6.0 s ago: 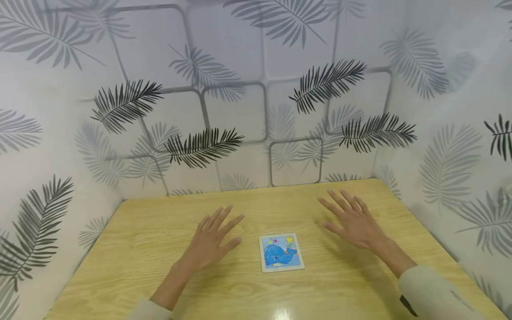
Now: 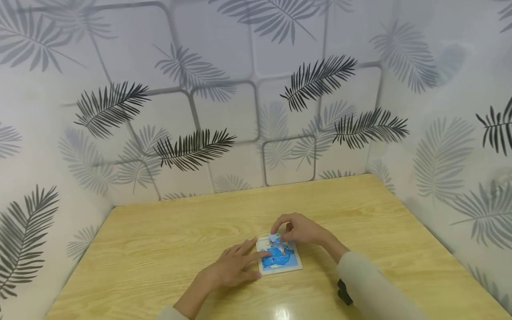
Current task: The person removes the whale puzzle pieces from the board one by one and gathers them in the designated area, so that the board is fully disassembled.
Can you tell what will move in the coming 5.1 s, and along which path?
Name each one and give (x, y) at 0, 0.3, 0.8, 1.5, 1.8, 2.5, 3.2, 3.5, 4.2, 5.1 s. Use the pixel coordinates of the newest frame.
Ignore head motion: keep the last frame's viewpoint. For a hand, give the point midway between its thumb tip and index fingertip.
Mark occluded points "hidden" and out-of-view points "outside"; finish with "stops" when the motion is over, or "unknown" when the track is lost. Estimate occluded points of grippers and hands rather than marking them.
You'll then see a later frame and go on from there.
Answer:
light blue corner puzzle piece: (274, 239) (283, 237) (297, 235) (306, 239) stops
puzzle piece with pink spot: (274, 242) (274, 242) (274, 242) (274, 242) (274, 242) (274, 242) (274, 241) (275, 241) (281, 234) (305, 230)
right hand: (276, 232) (284, 229) (297, 229) (305, 233) (305, 233) (299, 227) (274, 239) (273, 239) (280, 227) (305, 223)

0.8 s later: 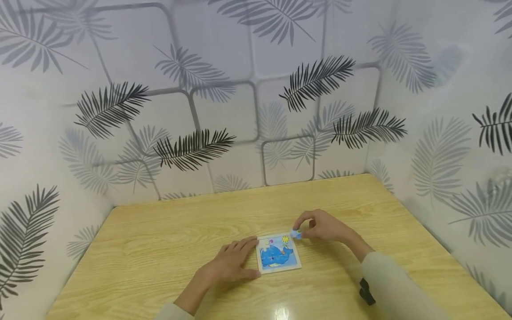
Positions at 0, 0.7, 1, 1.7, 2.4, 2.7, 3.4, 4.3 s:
light blue corner puzzle piece: (296, 235) (305, 239) stops
puzzle piece with pink spot: (274, 242) (274, 242) (274, 242) (274, 242) (273, 240) (274, 240) (280, 233) (304, 229)
right hand: (296, 228) (304, 232) (304, 232) (298, 226) (273, 238) (273, 238) (279, 226) (304, 223)

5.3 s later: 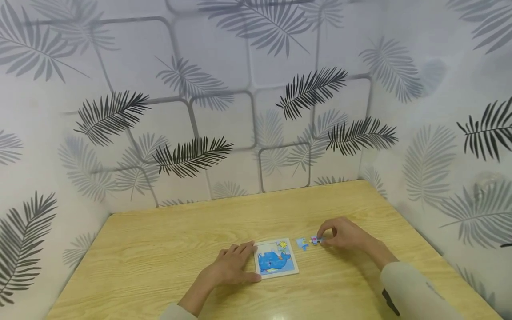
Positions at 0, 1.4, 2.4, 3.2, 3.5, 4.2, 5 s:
puzzle piece with yellow figure: (283, 245) (283, 245) (283, 245) (286, 243) (291, 240) (313, 238) (333, 236)
right hand: (316, 235) (301, 233) (282, 242) (285, 238) (289, 233) (313, 230) (332, 231)

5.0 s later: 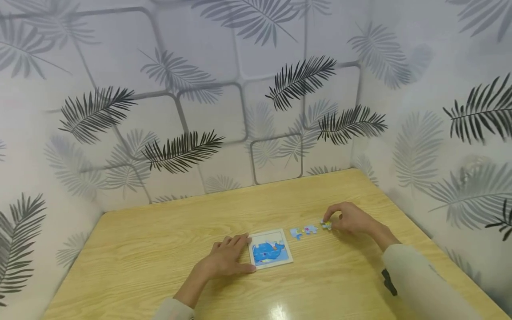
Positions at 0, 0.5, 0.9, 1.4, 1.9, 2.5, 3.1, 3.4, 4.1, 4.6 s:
blue whale head puzzle piece: (258, 251) (258, 251) (258, 251) (258, 251) (258, 251) (258, 251) (258, 251) (259, 249) (260, 249) (266, 240)
right hand: (324, 220) (324, 221) (324, 220) (304, 214) (283, 220) (269, 229) (259, 240) (258, 244) (258, 243) (266, 235)

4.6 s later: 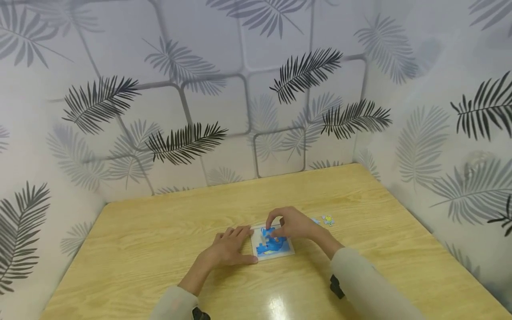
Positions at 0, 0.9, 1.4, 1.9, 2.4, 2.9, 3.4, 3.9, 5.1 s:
blue whale head puzzle piece: (268, 232) (292, 228) (302, 236) stops
blue whale body puzzle piece: (273, 242) (273, 242) (273, 242) (273, 242) (273, 242) (273, 242) (271, 240) (270, 240) (285, 231)
right hand: (269, 227) (292, 224) (301, 232) (303, 234) (303, 233) (283, 229) (270, 233) (270, 233) (285, 223)

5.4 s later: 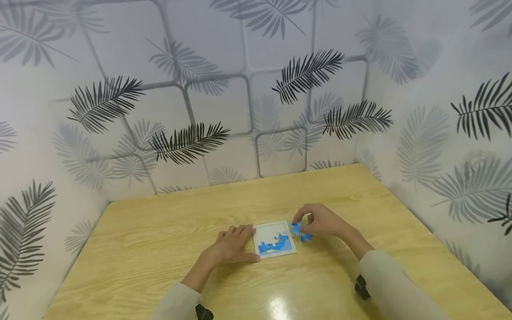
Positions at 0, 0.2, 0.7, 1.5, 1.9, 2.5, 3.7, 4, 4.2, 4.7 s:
blue whale body puzzle piece: (297, 228) (301, 229) (310, 231) (319, 235) stops
blue whale tail puzzle piece: (284, 237) (284, 237) (284, 237) (284, 237) (284, 237) (284, 237) (283, 237) (283, 236) (285, 233) (294, 229)
right hand: (294, 222) (299, 222) (312, 226) (318, 229) (318, 230) (308, 220) (281, 231) (281, 231) (285, 228) (294, 224)

